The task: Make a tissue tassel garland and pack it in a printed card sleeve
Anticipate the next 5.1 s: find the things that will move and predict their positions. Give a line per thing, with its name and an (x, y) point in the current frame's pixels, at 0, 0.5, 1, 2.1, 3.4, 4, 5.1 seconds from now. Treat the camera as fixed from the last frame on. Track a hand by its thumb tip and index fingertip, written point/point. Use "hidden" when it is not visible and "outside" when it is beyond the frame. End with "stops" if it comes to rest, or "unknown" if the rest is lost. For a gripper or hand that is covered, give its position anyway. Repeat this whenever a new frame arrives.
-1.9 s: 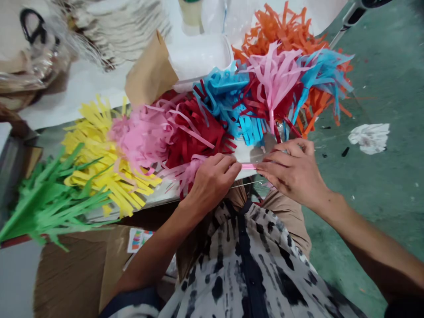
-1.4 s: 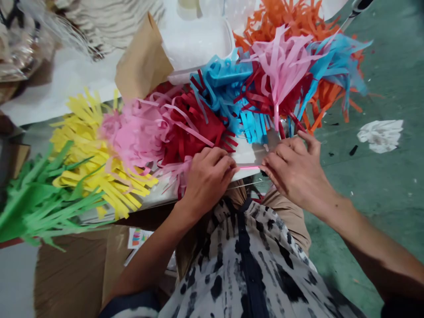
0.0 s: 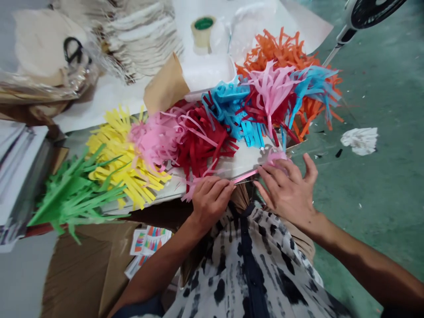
pink tissue tassel: (243, 177) (250, 195) (246, 211) (181, 187) (193, 197) (207, 199) (249, 181)
left hand: (231, 188)/(236, 185) (250, 201)/(250, 196) (265, 201)/(258, 202) (188, 166)/(187, 164) (209, 185)/(212, 185) (226, 189)/(228, 190) (245, 187)/(246, 198)
right hand: (260, 185)/(250, 173) (267, 194)/(252, 196) (267, 186)/(260, 189) (203, 87)/(208, 83) (210, 177)/(213, 181) (230, 184)/(231, 186) (260, 170)/(261, 174)

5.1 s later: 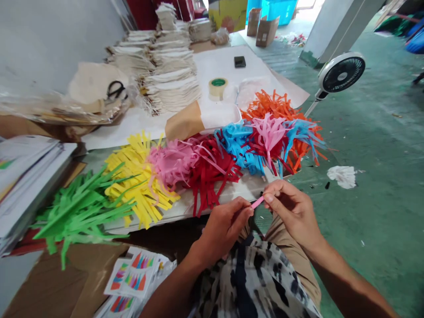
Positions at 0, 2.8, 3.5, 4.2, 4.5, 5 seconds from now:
pink tissue tassel: (255, 204) (249, 142) stops
left hand: (252, 210)/(252, 221) (116, 197)/(128, 184) (94, 217)/(100, 208) (90, 210)/(97, 204) (89, 215)/(95, 209) (95, 202)/(100, 198)
right hand: (265, 195)/(266, 198) (185, 198)/(177, 197) (122, 190)/(124, 193) (128, 202)/(136, 204) (121, 192)/(127, 195) (107, 187)/(111, 187)

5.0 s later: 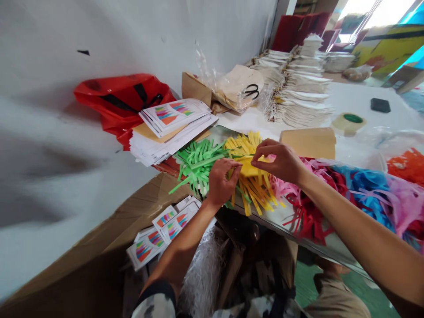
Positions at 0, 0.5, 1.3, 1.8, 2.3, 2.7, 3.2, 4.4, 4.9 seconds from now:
yellow fringed tissue sheet: hidden hidden (252, 169) (274, 140) hidden hidden outside (393, 273) (390, 267)
left hand: (241, 167)/(243, 167) (235, 173)/(237, 173) (242, 163)/(242, 162) (241, 170)/(241, 173) unknown
right hand: (253, 162)/(253, 163) (248, 180)/(249, 185) (254, 161)/(253, 163) (303, 115)/(308, 113) unknown

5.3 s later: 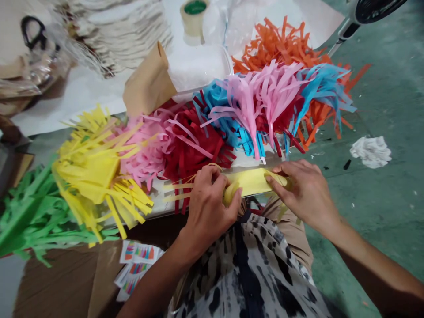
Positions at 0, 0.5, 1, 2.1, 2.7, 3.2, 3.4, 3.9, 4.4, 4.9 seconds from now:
yellow fringed tissue sheet: (251, 182) (250, 180) (264, 177) (261, 178) (255, 176) (252, 178) (252, 178) (258, 178) (265, 181) (245, 184)
left hand: (235, 187)/(229, 191) (232, 183)/(232, 167) (259, 209)/(267, 188) (263, 209)/(271, 191) (234, 178)/(232, 182) (233, 179)/(230, 183) (232, 177)/(228, 183) (242, 179)/(248, 169) (248, 194)/(263, 186) (205, 192)/(215, 194)
right hand: (267, 178)/(272, 176) (268, 178)/(273, 176) (328, 172)/(326, 160) (279, 193)/(262, 191) (277, 176)/(281, 177) (275, 175)/(276, 175) (274, 175)/(277, 177) (274, 181)/(264, 173) (324, 200)/(313, 184) (279, 195)/(266, 190)

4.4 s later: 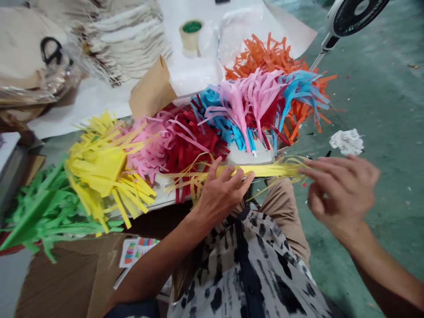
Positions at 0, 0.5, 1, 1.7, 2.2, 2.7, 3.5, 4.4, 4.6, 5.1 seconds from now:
yellow fringed tissue sheet: (255, 170) (237, 173) (249, 174) (247, 175) (247, 177) (253, 176) (248, 176) (247, 182) (255, 184) (257, 228)
left hand: (241, 183)/(254, 175) (202, 180)/(211, 182) (238, 181)/(237, 184) (233, 175)/(227, 180) (227, 181)/(236, 180) (249, 179)/(251, 183) (237, 173)/(232, 174) (243, 189)/(251, 183) (254, 187)/(254, 187) (285, 226)/(270, 218)
right hand: (305, 183)/(294, 168) (268, 182)/(257, 179) (267, 175)/(267, 175) (262, 169)/(268, 173) (276, 182)/(260, 176) (270, 184)/(262, 177) (262, 174)/(266, 174) (258, 187)/(246, 187) (266, 185)/(256, 185) (278, 189)/(271, 189)

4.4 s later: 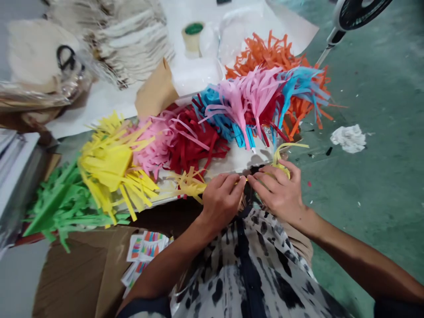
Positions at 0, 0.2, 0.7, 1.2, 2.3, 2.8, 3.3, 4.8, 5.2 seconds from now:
yellow fringed tissue sheet: (246, 178) (253, 179) (251, 219) (231, 224) (166, 193) (181, 198) (195, 208) (212, 199) (217, 198)
left hand: (242, 185)/(250, 179) (252, 182)/(252, 183) (276, 215)/(264, 210) (248, 199)/(242, 195) (172, 182)/(175, 179) (187, 181)/(192, 180) (212, 200)/(216, 196) (226, 199)/(224, 191) (229, 194)/(230, 196)
right hand: (257, 183)/(245, 183) (264, 180)/(254, 180) (273, 182)/(265, 182) (241, 184)/(238, 187) (207, 84)/(208, 79) (186, 168)/(184, 166) (216, 199)/(211, 195) (237, 191)/(235, 193) (235, 193)/(232, 185)

